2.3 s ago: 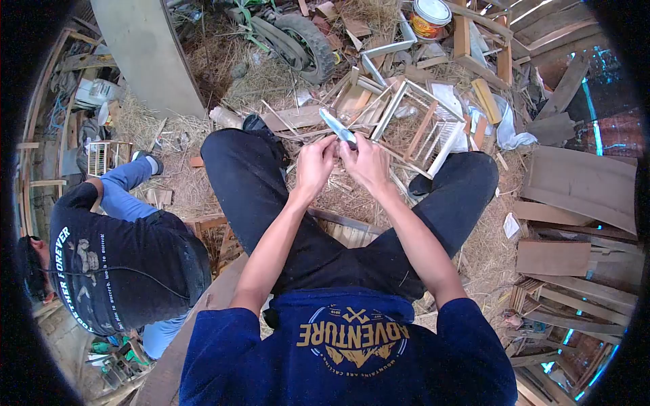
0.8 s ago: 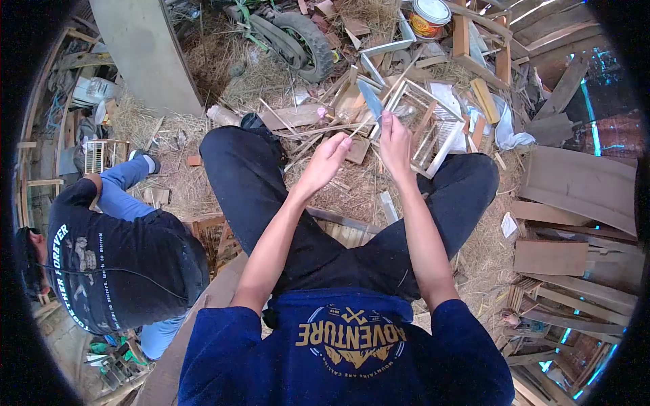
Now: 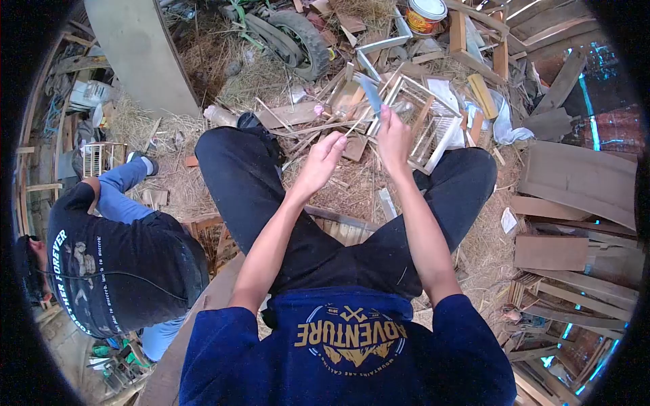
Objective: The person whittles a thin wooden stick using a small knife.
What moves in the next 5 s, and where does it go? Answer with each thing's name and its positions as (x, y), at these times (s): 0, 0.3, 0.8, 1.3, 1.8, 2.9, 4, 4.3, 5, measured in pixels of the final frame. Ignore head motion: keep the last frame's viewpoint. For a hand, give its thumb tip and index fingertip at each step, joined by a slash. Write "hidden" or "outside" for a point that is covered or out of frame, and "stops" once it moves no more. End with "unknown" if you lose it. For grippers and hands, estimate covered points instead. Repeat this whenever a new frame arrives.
small knife: (375, 103) (379, 99) (354, 115) (361, 112) (374, 103) (352, 119) (350, 121) (344, 127) (347, 119)
thin wooden stick: (370, 109) (369, 104) (357, 102) (371, 108) (374, 105) (365, 99) stops
right hand: (384, 109)/(379, 114) (385, 105)/(380, 109) (365, 120)/(364, 122) (374, 114)/(369, 121) (378, 108)/(372, 113) (368, 117)/(364, 122) (364, 122)/(363, 131) (357, 129)/(356, 131) (360, 120)/(358, 122)

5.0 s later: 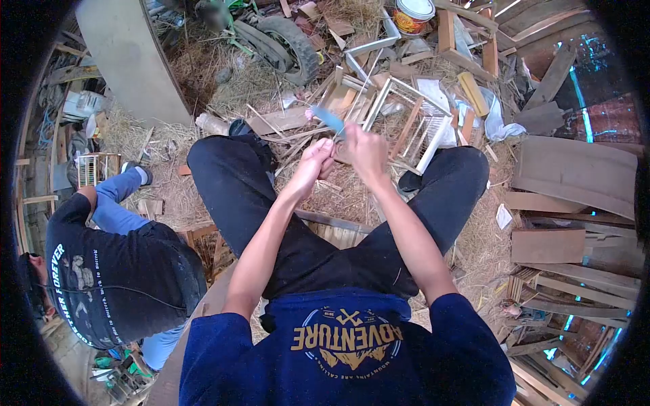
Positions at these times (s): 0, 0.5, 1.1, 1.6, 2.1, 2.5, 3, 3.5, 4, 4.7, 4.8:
small knife: (336, 124) (346, 118) (342, 122) (359, 112) (338, 127) (360, 109) (334, 133) (363, 106) (362, 124) (385, 108) (391, 109)
thin wooden stick: (352, 107) (357, 107) (351, 110) (357, 112) (359, 110) (359, 112) (360, 109) (360, 108) (344, 91) (370, 103) (383, 111)
left hand: (331, 140)/(332, 156) (333, 143)/(333, 157) (327, 145)/(327, 159) (332, 147)/(331, 161) (333, 145)/(333, 159) (336, 145)/(335, 159) (331, 143)/(332, 157) (337, 142)/(334, 158) (324, 134)/(328, 145) (340, 145)/(343, 148) (345, 151)/(346, 154)
right hand: (349, 125)/(347, 127) (360, 119)/(358, 126) (352, 125)/(356, 136) (369, 114)/(366, 124) (357, 124)/(353, 133) (369, 113)/(364, 123) (347, 132)/(348, 141) (375, 111)/(369, 123) (361, 134)/(372, 134) (373, 112)/(372, 116) (375, 111)/(374, 113)

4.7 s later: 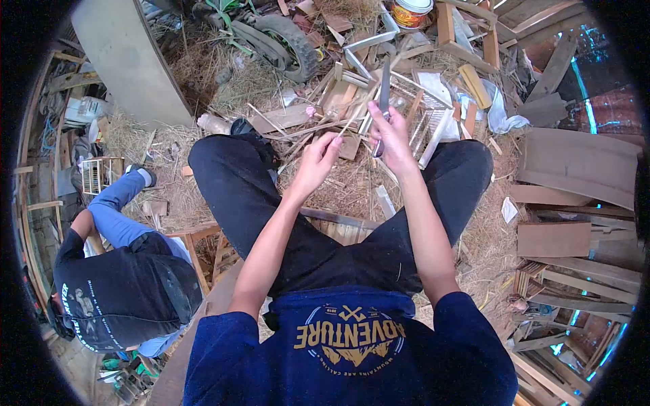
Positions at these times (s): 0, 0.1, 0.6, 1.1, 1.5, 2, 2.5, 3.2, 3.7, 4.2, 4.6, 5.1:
small knife: (384, 101) (390, 102) (393, 103) (366, 107) (358, 108) (321, 127) (327, 132) (360, 105) (357, 103) (375, 97) (368, 98) (352, 106)
thin wooden stick: (369, 97) (382, 104) (378, 104) (351, 112) (351, 109) (332, 101) (344, 89) (345, 114) (344, 111) (354, 108) (361, 111) (353, 108)
left hand: (339, 141)/(343, 144) (345, 147)/(346, 150) (344, 143)/(346, 151) (340, 140)/(348, 142) (335, 140)/(340, 133) (323, 135)/(327, 124) (325, 141)/(330, 119) (329, 149)/(337, 138) (327, 143)/(334, 130) (328, 148)/(336, 134) (336, 148)/(343, 134) (338, 142)/(346, 134)
right hand: (371, 105)/(371, 110) (374, 105)/(373, 107) (378, 103)/(379, 106) (352, 113)/(353, 121) (349, 114)/(347, 120) (330, 134)/(334, 123) (336, 139)/(337, 123) (365, 115)/(369, 103) (363, 116)/(366, 105) (380, 109)/(386, 102) (371, 106)/(367, 102) (356, 113)/(348, 110)

